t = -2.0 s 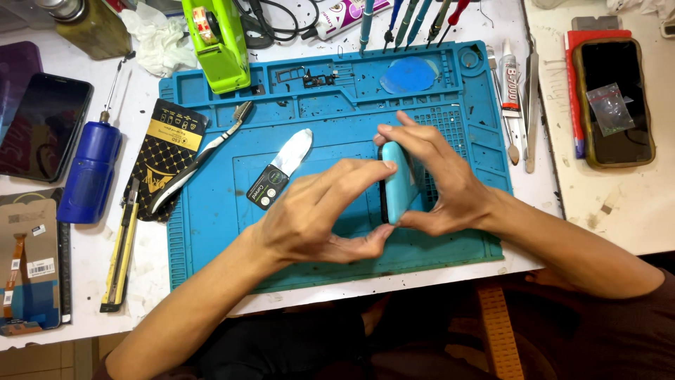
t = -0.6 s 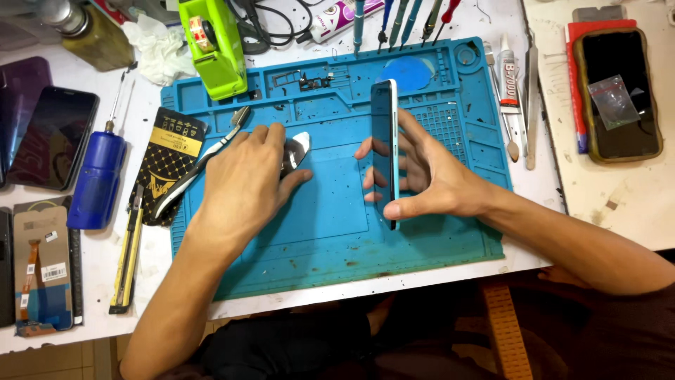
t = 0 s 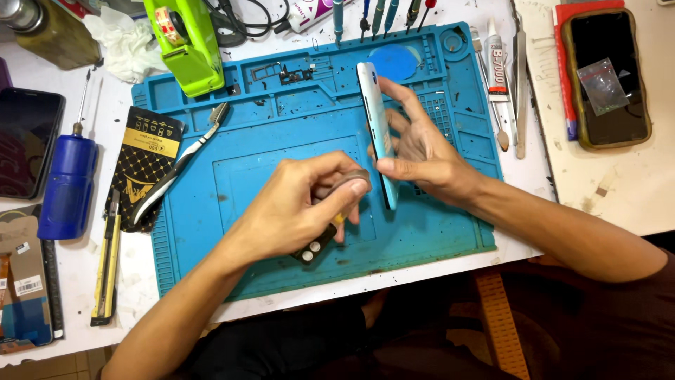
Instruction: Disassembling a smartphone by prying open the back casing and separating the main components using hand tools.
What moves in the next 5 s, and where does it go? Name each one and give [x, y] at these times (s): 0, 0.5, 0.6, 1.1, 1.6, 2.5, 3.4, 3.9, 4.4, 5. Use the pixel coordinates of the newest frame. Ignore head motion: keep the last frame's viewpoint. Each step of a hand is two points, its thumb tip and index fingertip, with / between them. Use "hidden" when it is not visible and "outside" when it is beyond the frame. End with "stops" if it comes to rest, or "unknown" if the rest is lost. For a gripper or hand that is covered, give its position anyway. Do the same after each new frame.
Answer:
black smartphone body: [374, 137] [373, 138] [374, 137] [370, 142] [373, 136] [382, 122] [383, 130] [374, 144] [366, 148] [369, 148]
light blue phone back cover with white inside: [380, 135] [377, 135] [377, 135] [374, 142] [376, 136] [386, 121] [387, 130] [378, 144] [371, 148] [374, 148]
thin metal pry tool with black label: [332, 218] [328, 234] [327, 232] [327, 229] [332, 220] [318, 191] [340, 201] [333, 213] [332, 220] [345, 236]
left hand: [362, 185]/[362, 191] [367, 190]/[361, 218] [365, 188]/[359, 216] [364, 190]/[358, 213] [357, 178]/[354, 186] [335, 150]/[328, 169] [362, 183]/[348, 208] [361, 180]/[350, 204] [362, 184]/[347, 212] [375, 206]/[360, 230]
right hand: [382, 167]/[375, 79] [377, 171]/[377, 77] [377, 172]/[375, 78] [378, 181]/[372, 89] [377, 164]/[378, 90] [386, 139]/[389, 78] [387, 142]/[384, 78] [378, 162]/[393, 73] [373, 166]/[375, 79] [380, 158]/[375, 79]

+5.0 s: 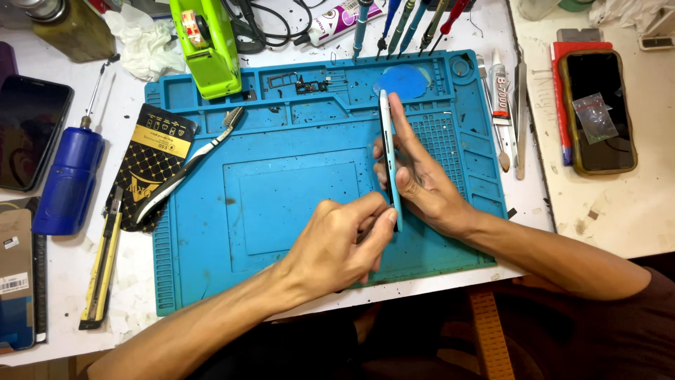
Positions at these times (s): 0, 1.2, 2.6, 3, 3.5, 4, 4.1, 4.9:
black smartphone body: [388, 160] [373, 164] [369, 166] [366, 173] [371, 172] stops
light blue phone back cover with white inside: [392, 160] [377, 159] [374, 162] [371, 168] [376, 168] stops
thin metal pry tool with black label: [362, 245] [333, 221] [341, 218] [332, 221] [332, 215] [310, 204] [302, 198] [291, 184]
left hand: [393, 216]/[377, 240] [367, 170]/[351, 202] [370, 171]/[362, 198] [364, 171]/[350, 201] [361, 162]/[350, 191] [346, 155]/[340, 187] [340, 149]/[336, 183] [318, 126]/[308, 163]
right hand: [402, 170]/[394, 96] [385, 224]/[365, 128] [389, 210]/[361, 127] [390, 212]/[355, 132] [395, 212]/[358, 129] [395, 215]/[353, 136] stops

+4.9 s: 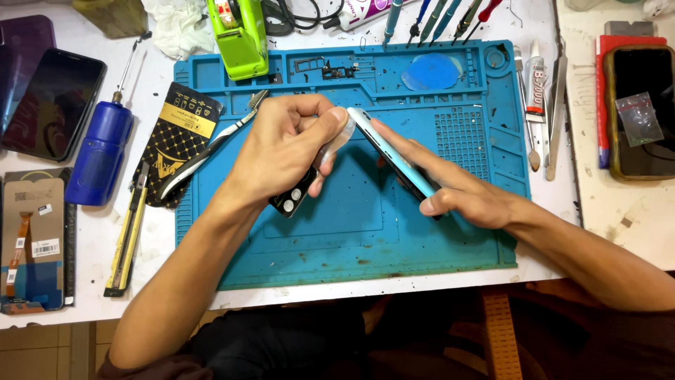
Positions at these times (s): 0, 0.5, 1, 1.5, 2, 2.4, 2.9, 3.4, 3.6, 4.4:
black smartphone body: [394, 165] [416, 166] [416, 176] [426, 154] [431, 138] [425, 150] [435, 157] [452, 158] [451, 163] [435, 206]
light blue phone back cover with white inside: [400, 160] [419, 163] [418, 171] [430, 151] [447, 141] [442, 154] [453, 163] [468, 158] [466, 163] [443, 201]
thin metal pry tool with black label: [314, 166] [322, 138] [332, 148] [318, 154] [320, 162] [320, 162] [320, 162] [323, 157] [320, 160] [380, 158]
left hand: [345, 109]/[333, 146] [330, 85]/[328, 109] [352, 129]/[358, 127] [355, 139]/[339, 148] [430, 216]/[416, 174] [426, 227]/[417, 175] [422, 230]/[416, 161] [322, 177]/[301, 142] [322, 175]/[314, 148] [393, 158]/[388, 146]
right hand: [422, 204]/[376, 124] [456, 209]/[382, 130] [451, 200]/[375, 141] [432, 173]/[396, 100] [440, 164]/[428, 95] [434, 192]/[405, 122] [441, 192]/[446, 62] [468, 181]/[425, 78] [468, 186]/[416, 90] [451, 212]/[380, 139]

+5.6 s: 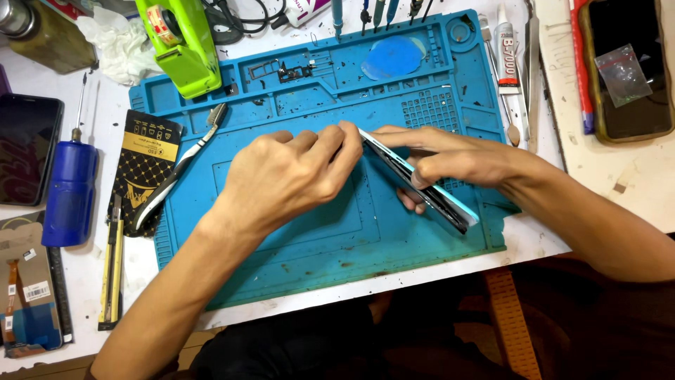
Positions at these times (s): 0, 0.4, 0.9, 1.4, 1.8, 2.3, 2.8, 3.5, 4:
black smartphone body: [415, 184] [423, 180] [413, 181] [373, 180] [356, 181] [346, 184] [339, 180] [338, 178] [339, 167]
light blue phone back cover with white inside: [421, 177] [433, 174] [420, 172] [378, 172] [382, 170] [390, 137] [382, 146] [385, 133] [385, 133]
thin metal pry tool with black label: [327, 151] [342, 148] [284, 149] [250, 174] stops
left hand: [320, 134]/[341, 131] [325, 131]/[337, 156] [282, 147]/[278, 153] [345, 156]/[332, 127] [327, 156]/[331, 133] [319, 147]/[327, 136] [310, 135]/[311, 132] [307, 132]/[312, 127] [336, 173]/[336, 158]
right hand: [415, 180]/[355, 163] [407, 166]/[363, 162] [418, 182]/[354, 143] [380, 206]/[348, 111] [384, 189]/[349, 108] [401, 139]/[378, 119] [373, 150]/[365, 106] [364, 190]/[346, 168] [367, 181]/[354, 161]

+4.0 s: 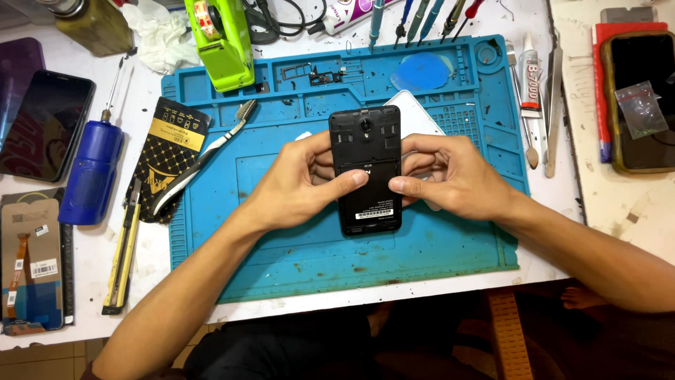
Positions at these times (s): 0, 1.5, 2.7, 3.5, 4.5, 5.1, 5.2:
black smartphone body: [366, 171] [369, 175] [380, 203] [406, 148] [410, 156] [421, 165] [422, 164]
left hand: [364, 176]/[364, 161] [350, 143]/[359, 165] [365, 164]/[372, 179] [391, 210]/[389, 149] [394, 214]/[382, 171] [401, 220]/[379, 159] [400, 218]/[375, 155]
right hand: [392, 187]/[380, 167] [392, 185]/[378, 171] [385, 249]/[371, 142] [406, 186]/[401, 106] [414, 193]/[403, 96] [427, 204]/[419, 101] [426, 203]/[424, 91]

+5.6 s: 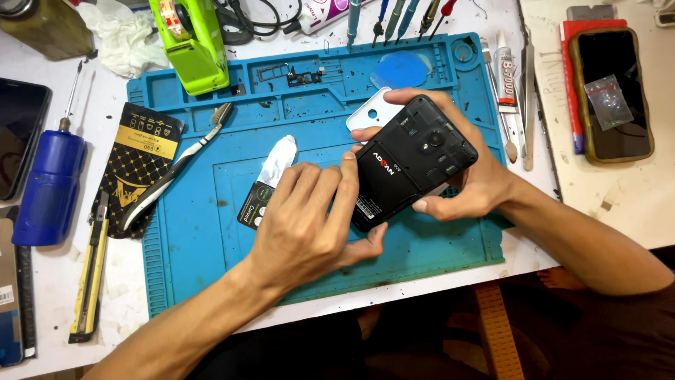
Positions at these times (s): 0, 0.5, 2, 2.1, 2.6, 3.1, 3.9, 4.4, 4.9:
black smartphone body: [406, 163] [400, 164] [404, 157] [404, 155] [401, 144] [402, 165] [394, 180] [395, 175] [383, 190]
thin metal pry tool with black label: [267, 182] [267, 182] hidden [273, 174] [282, 161] [338, 210] [342, 228] [329, 221] [323, 238]
left hand: [387, 218]/[349, 158] [374, 211]/[347, 159] [320, 155]/[285, 146] [313, 160]/[276, 149] [307, 147]/[288, 154] [368, 205]/[360, 205] [371, 211]/[360, 222] [360, 200]/[350, 222] [352, 187]/[351, 210]
right hand: [415, 207]/[390, 99] [409, 204]/[389, 118] [420, 171]/[383, 101] [421, 168]/[383, 100] [410, 159]/[389, 90] [403, 200]/[394, 74] [395, 209]/[392, 103] [382, 199]/[395, 106] [367, 209]/[380, 120]

